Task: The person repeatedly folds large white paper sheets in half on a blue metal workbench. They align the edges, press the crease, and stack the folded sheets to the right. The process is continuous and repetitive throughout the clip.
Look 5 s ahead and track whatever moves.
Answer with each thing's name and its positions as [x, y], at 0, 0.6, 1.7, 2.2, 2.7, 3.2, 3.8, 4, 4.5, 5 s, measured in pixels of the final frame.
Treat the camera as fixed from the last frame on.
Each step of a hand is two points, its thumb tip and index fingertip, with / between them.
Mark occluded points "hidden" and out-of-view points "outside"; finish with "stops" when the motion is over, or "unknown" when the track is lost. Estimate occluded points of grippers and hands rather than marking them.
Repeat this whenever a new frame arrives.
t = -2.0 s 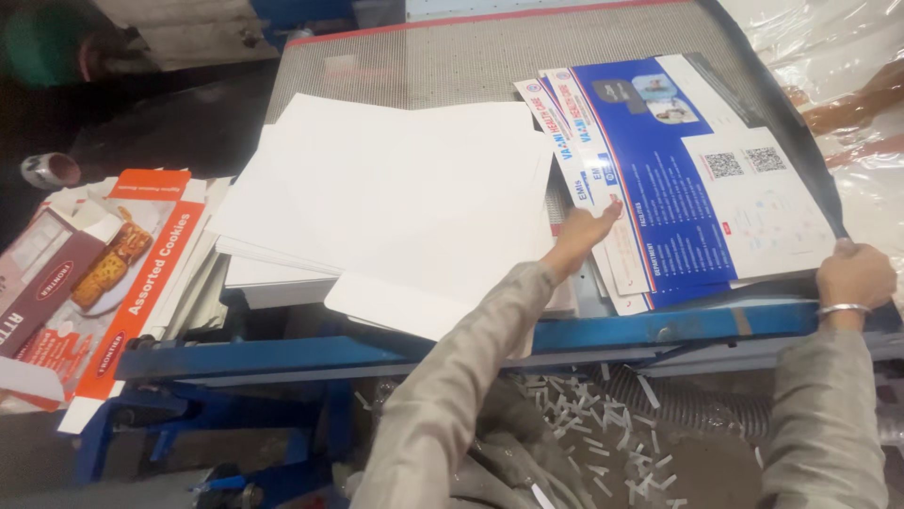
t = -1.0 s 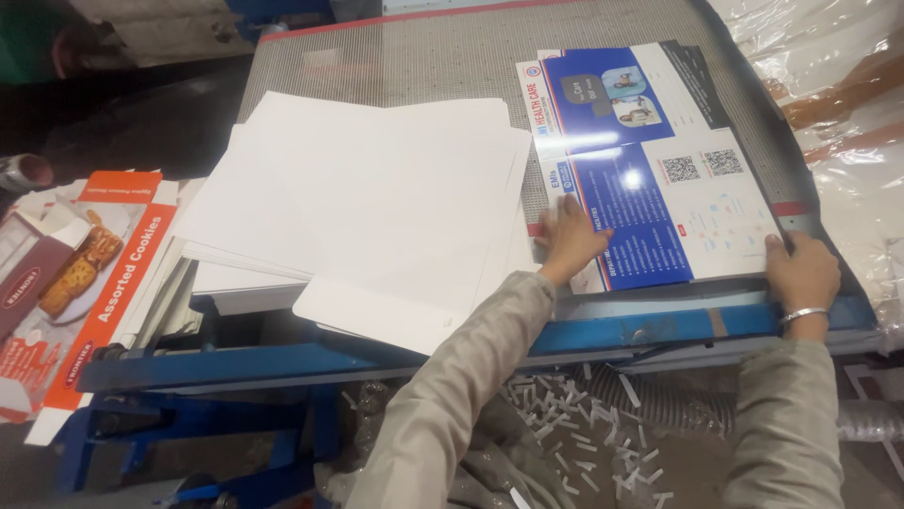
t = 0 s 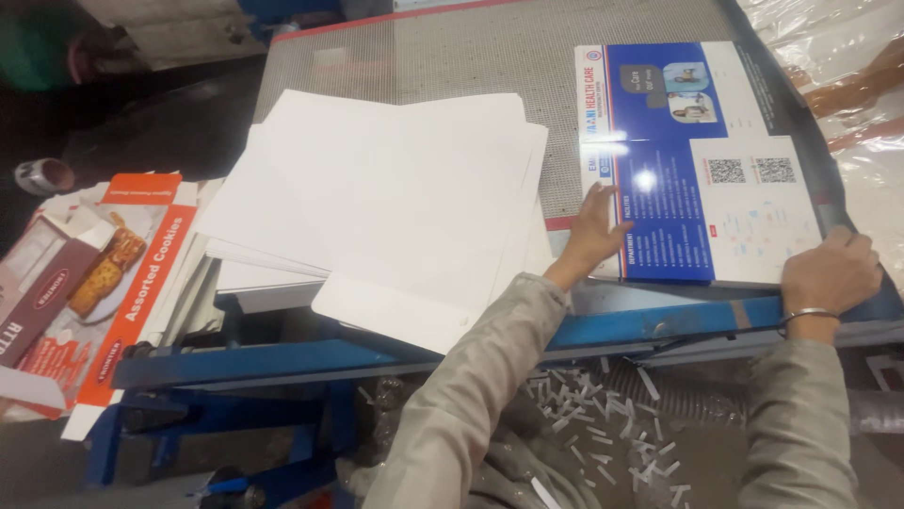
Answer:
white folder sheet with blue printed side: [381, 198] [381, 198] [366, 210] [366, 210] [367, 212] [351, 208] [365, 193] stops
left hand: [638, 218]/[618, 175] [399, 382]/[415, 300] [456, 317]/[451, 312] [452, 313]/[448, 310] [455, 313]/[449, 311] [468, 295]/[457, 294] [381, 271]/[369, 257] [401, 254]/[372, 227] [438, 259]/[446, 230] [440, 257]/[446, 227]
right hand: [821, 255]/[830, 245] [475, 381]/[450, 304] [455, 314]/[454, 306] [449, 317]/[448, 297] [491, 309]/[493, 297] [493, 312]/[494, 299] [512, 276]/[517, 276] [513, 273]/[521, 275] [512, 264]/[521, 267] [509, 256]/[507, 246]

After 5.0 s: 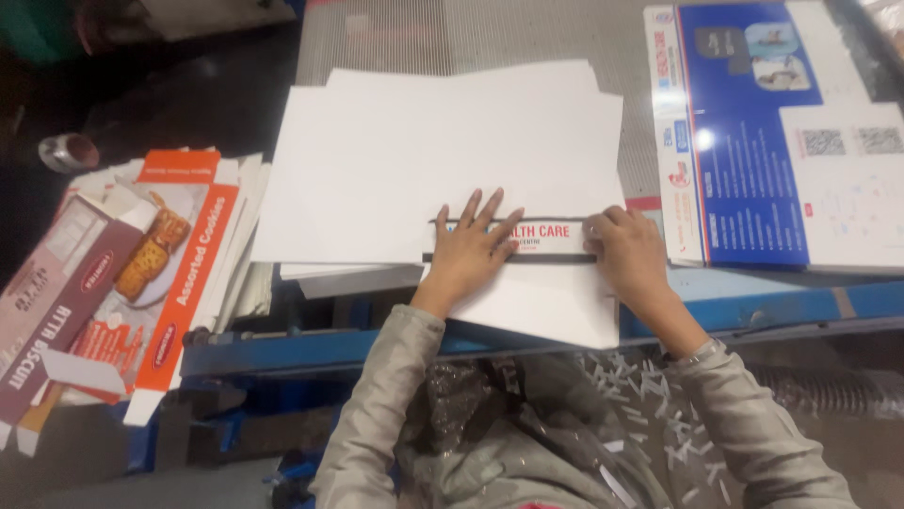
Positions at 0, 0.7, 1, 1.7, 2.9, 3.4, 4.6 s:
white folder sheet with blue printed side: [444, 177] [439, 184] [436, 190] [435, 195] [463, 186] [459, 187] [776, 136]
left hand: [517, 244]/[520, 212] [569, 245]/[570, 209] [569, 248]/[568, 210] [432, 237]/[412, 206] [554, 295]/[541, 293] [560, 299]/[541, 302] [532, 274]/[513, 259]
right hand: [591, 243]/[590, 232] [581, 262]/[583, 234] [581, 261]/[592, 232] [551, 307]/[560, 265] [546, 298]/[563, 291] [550, 301]/[561, 296] [887, 231]/outside

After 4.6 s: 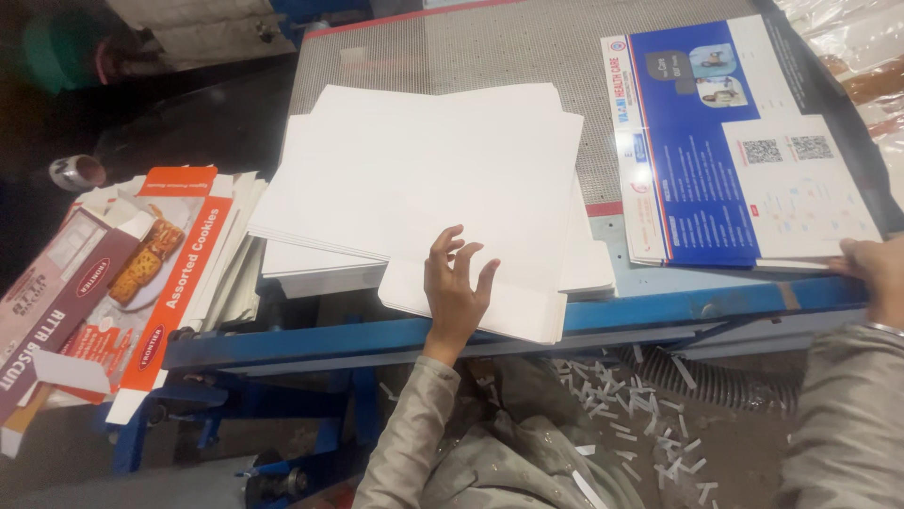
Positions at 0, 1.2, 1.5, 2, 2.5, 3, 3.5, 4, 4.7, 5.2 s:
stack of blue printed folders: [734, 153] [710, 159] stops
white folder sheet with blue printed side: [734, 144] [713, 154] stops
left hand: [496, 261]/[478, 246] [510, 277]/[489, 252] [485, 363]/[472, 267] [493, 351]/[474, 270] [496, 345]/[471, 277] [495, 345]/[470, 279] [548, 307]/[531, 294] [525, 305]/[510, 296] [515, 297]/[515, 291] [521, 297]/[519, 291]
right hand: [837, 231]/[860, 237] [777, 190]/[847, 171] [595, 322]/[584, 253] [545, 336]/[537, 302] [543, 334]/[533, 308] [544, 340]/[530, 311] [542, 293]/[544, 290] [520, 282]/[519, 273] [514, 292]/[517, 284] [521, 295]/[520, 282]

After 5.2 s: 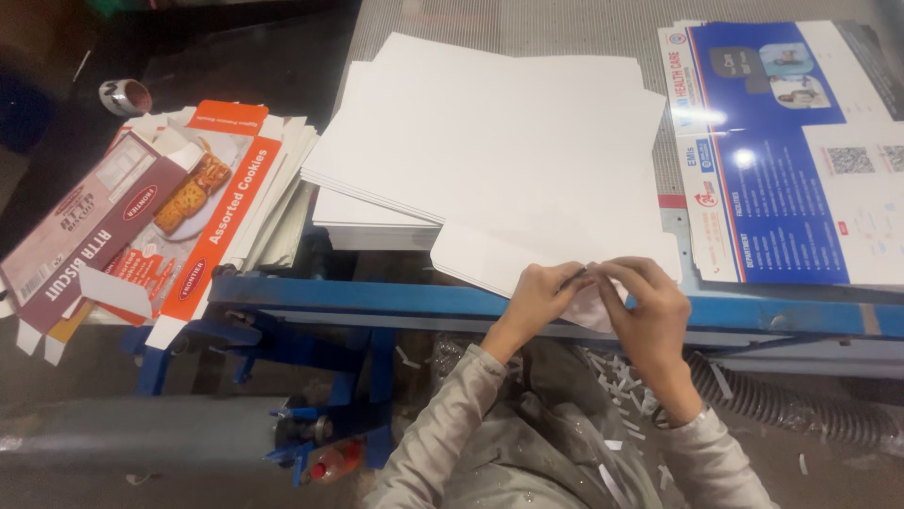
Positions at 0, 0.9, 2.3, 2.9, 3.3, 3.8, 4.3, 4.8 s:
white folder sheet with blue printed side: [487, 153] [480, 145] [483, 147] [478, 147] [475, 143] [481, 146] [471, 146] [468, 146]
left hand: [590, 278]/[586, 272] [590, 281]/[592, 267] [549, 207]/[556, 181] [542, 217]/[551, 189] [570, 207]/[583, 170] [568, 222]/[581, 192] [581, 231]/[579, 185] [607, 229]/[588, 223]
right hand: [598, 275]/[600, 261] [733, 349]/[742, 335] [644, 214]/[656, 219] [560, 197]/[564, 143] [571, 176]/[581, 132] [559, 195]/[568, 142] [617, 255]/[613, 212] [596, 231]/[603, 221]

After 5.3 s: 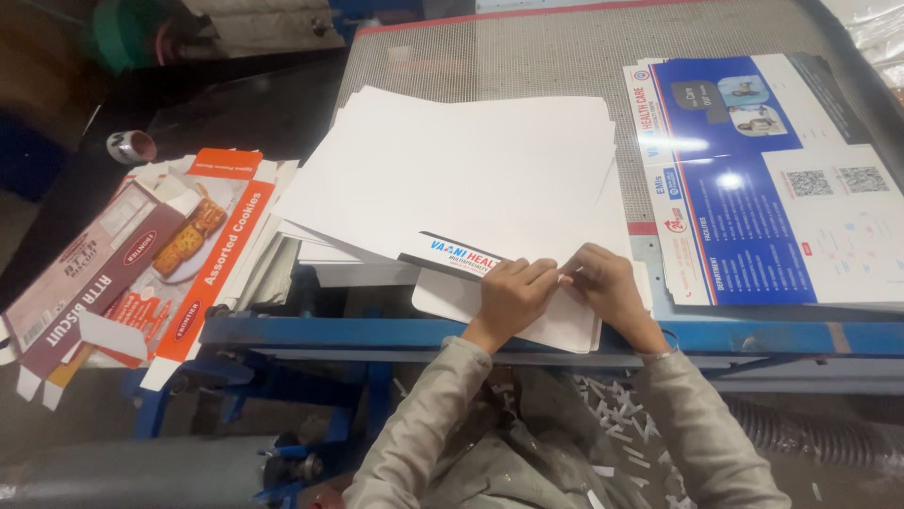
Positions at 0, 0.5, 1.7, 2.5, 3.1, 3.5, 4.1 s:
white folder sheet with blue printed side: [452, 191] [460, 184] [439, 188] [787, 182] [761, 180] stops
left hand: [567, 276]/[549, 279] [566, 284]/[557, 273] [461, 262]/[446, 251] [511, 288]/[486, 257] [536, 356]/[520, 296] [538, 353]/[520, 294] [538, 345]/[520, 298]
right hand: [562, 280]/[571, 272] [565, 282]/[568, 272] [564, 282]/[577, 283] outside [724, 281]/[723, 272] [571, 350]/[557, 319] [560, 346]/[556, 319]

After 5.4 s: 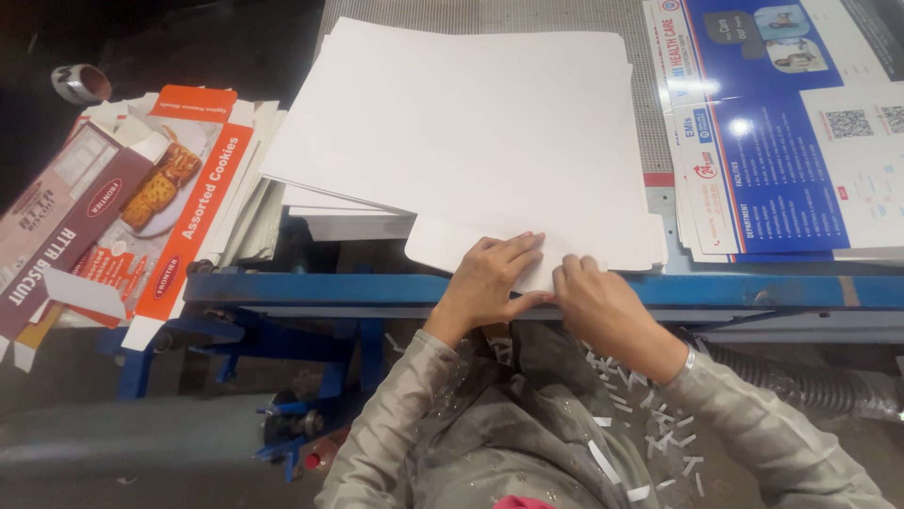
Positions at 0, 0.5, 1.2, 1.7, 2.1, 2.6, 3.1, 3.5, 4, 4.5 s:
white folder sheet with blue printed side: [455, 134] [448, 137] [455, 120] [454, 115] [455, 120] [435, 124] [433, 143] [436, 127] [445, 123] [447, 117]
left hand: [551, 300]/[536, 255] [571, 225]/[560, 222] [563, 215]/[565, 206] [559, 221]/[565, 208] [567, 223]/[562, 205] [551, 216]/[548, 209] [551, 223]/[548, 221] [545, 218]/[537, 206] [470, 176]/[435, 154] [513, 192]/[518, 160]
right hand: [570, 303]/[573, 290] [579, 202]/[583, 200] [576, 202]/[578, 196] [571, 211]/[573, 203] [575, 209]/[583, 202] [773, 309]/[781, 306] [580, 228]/[582, 210] [577, 218]/[572, 211] [596, 188]/[603, 195] [558, 194]/[555, 173]

